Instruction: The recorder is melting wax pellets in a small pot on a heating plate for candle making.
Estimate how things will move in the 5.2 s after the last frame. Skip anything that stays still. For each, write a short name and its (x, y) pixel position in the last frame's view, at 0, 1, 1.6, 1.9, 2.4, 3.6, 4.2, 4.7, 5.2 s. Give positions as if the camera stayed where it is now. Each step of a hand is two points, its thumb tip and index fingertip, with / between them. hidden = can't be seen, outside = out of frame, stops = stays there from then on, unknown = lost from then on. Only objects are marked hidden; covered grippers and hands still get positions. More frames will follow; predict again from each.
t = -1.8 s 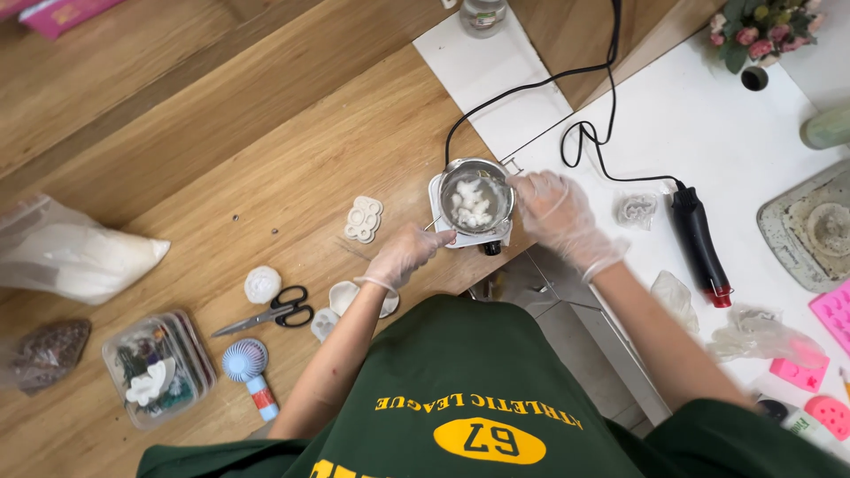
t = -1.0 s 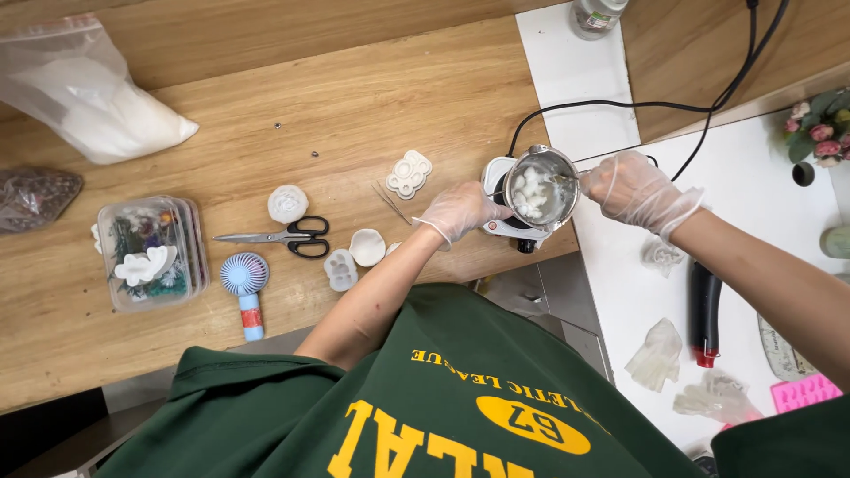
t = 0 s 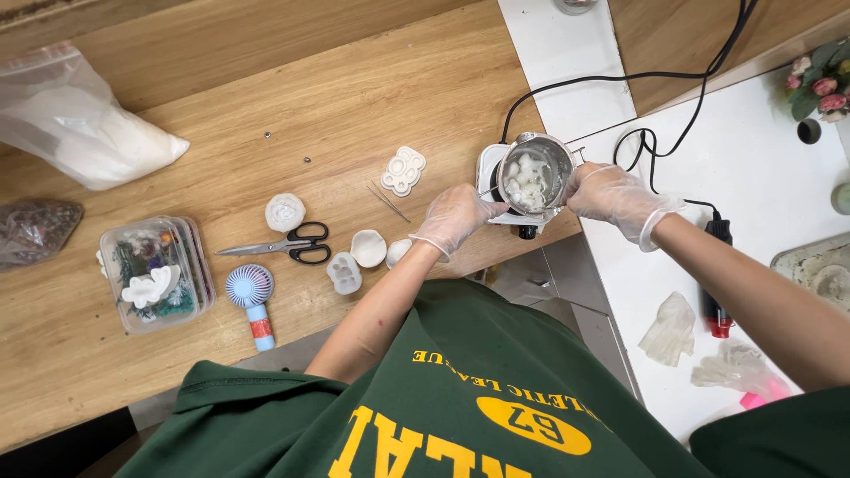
thin metal stirring spoon: (559, 197) (560, 169) (559, 176) (553, 172) (553, 169) (562, 153) (567, 161) (544, 176) (538, 180)
right hand: (576, 202)/(568, 203) (577, 156)/(569, 147) (595, 179)/(593, 182) (579, 162)/(582, 158) (580, 166)/(580, 167) (580, 170)/(590, 161) (579, 177)/(585, 168) (561, 184)/(556, 179) (557, 180)/(551, 175)

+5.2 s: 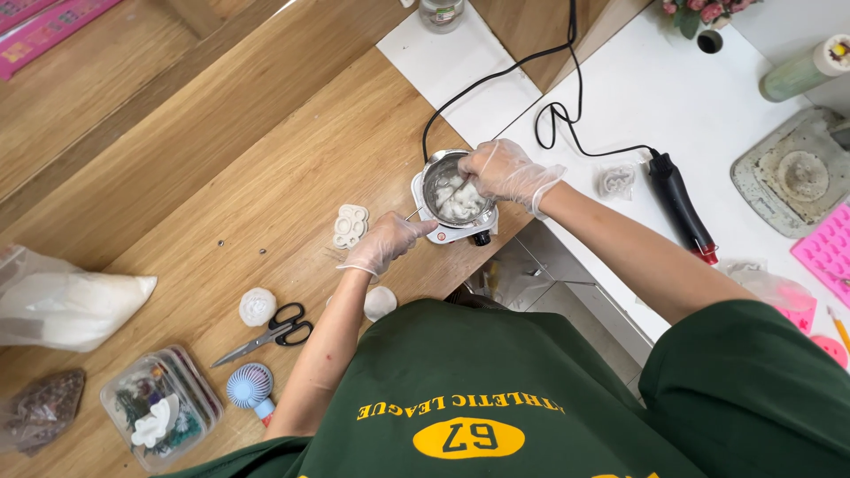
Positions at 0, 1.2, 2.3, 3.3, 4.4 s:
left hand: (437, 226)/(406, 245) (442, 219)/(409, 239) (440, 226)/(407, 253) (437, 229)/(417, 253) (437, 223)/(424, 247)
right hand: (476, 182)/(470, 179) (476, 175)/(460, 173) (491, 182)/(472, 180) (496, 188)/(492, 183) (464, 192)/(459, 192)

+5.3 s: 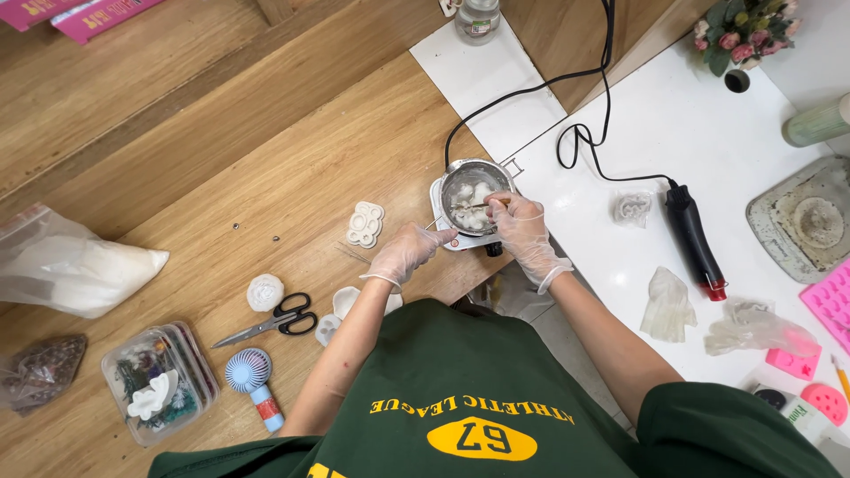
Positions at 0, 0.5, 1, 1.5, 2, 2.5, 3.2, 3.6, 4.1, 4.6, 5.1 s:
thin metal stirring spoon: (475, 206) (480, 198) (483, 199) (482, 217) (483, 209) (490, 218) (494, 215) (489, 204) stops
left hand: (457, 234)/(428, 259) (457, 235)/(438, 259) (456, 236)/(437, 259) (456, 236)/(432, 259) (456, 235)/(438, 257) (457, 236)/(443, 252) (443, 252)/(433, 223) (441, 249)/(432, 218) (449, 249)/(434, 214) (488, 250)/(500, 261) (521, 275)/(518, 283)
right hand: (492, 200)/(486, 202) (490, 199)/(484, 196) (495, 199)/(491, 198) (492, 211)/(489, 211) (494, 209)/(491, 207) (505, 221)/(500, 218) (513, 210)/(506, 210) (503, 204)/(497, 201) stops

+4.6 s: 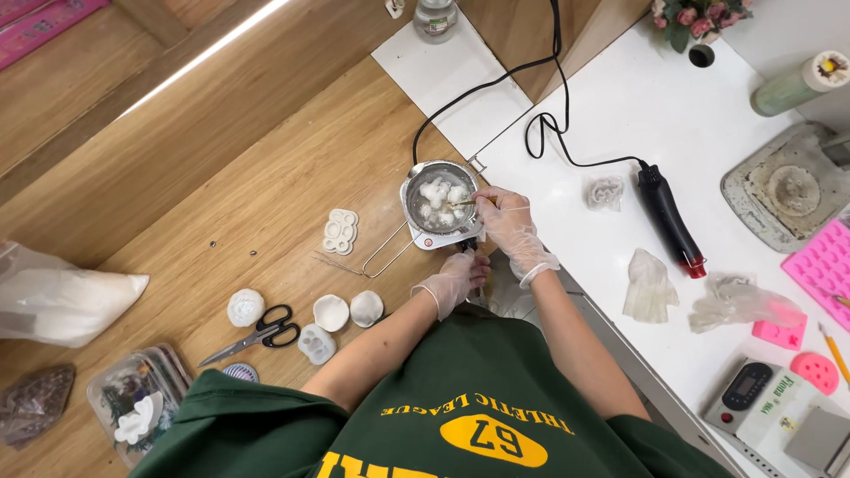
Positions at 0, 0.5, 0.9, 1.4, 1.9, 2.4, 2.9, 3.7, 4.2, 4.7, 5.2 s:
thin metal stirring spoon: (464, 202) (465, 203) (479, 216) (472, 209) (461, 202) (446, 209) (447, 211) (450, 201) stops
left hand: (471, 248)/(484, 258) (501, 272)/(499, 280) (412, 257)/(385, 220) (408, 256)/(402, 222) stops
right hand: (479, 199)/(474, 200) (479, 200)/(472, 200) (493, 198)/(486, 202) (491, 201)/(484, 203) (481, 206)/(473, 205) (462, 212)/(454, 210) (461, 209)/(454, 208) (463, 192)/(460, 196) (463, 183)/(459, 187) stops

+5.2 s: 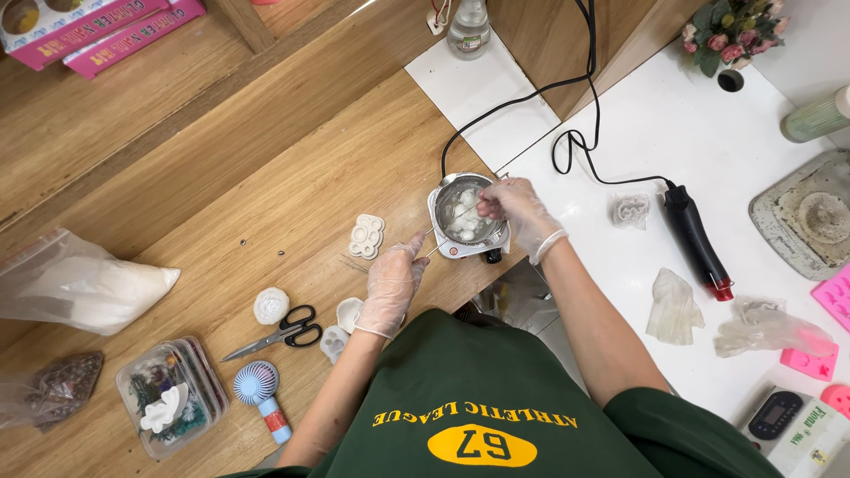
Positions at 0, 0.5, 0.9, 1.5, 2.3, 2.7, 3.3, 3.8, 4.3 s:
thin metal stirring spoon: (469, 208) (463, 202) (464, 200) (474, 196) (474, 189) (471, 197) (464, 195) (468, 208) (503, 216)
right hand: (483, 191)/(482, 198) (479, 187)/(475, 193) (484, 182)/(479, 188) (495, 178)/(484, 180) (499, 177)/(487, 183) (487, 183)/(478, 191) (476, 181)/(469, 190) (479, 191)/(474, 199) (510, 217)/(509, 220)

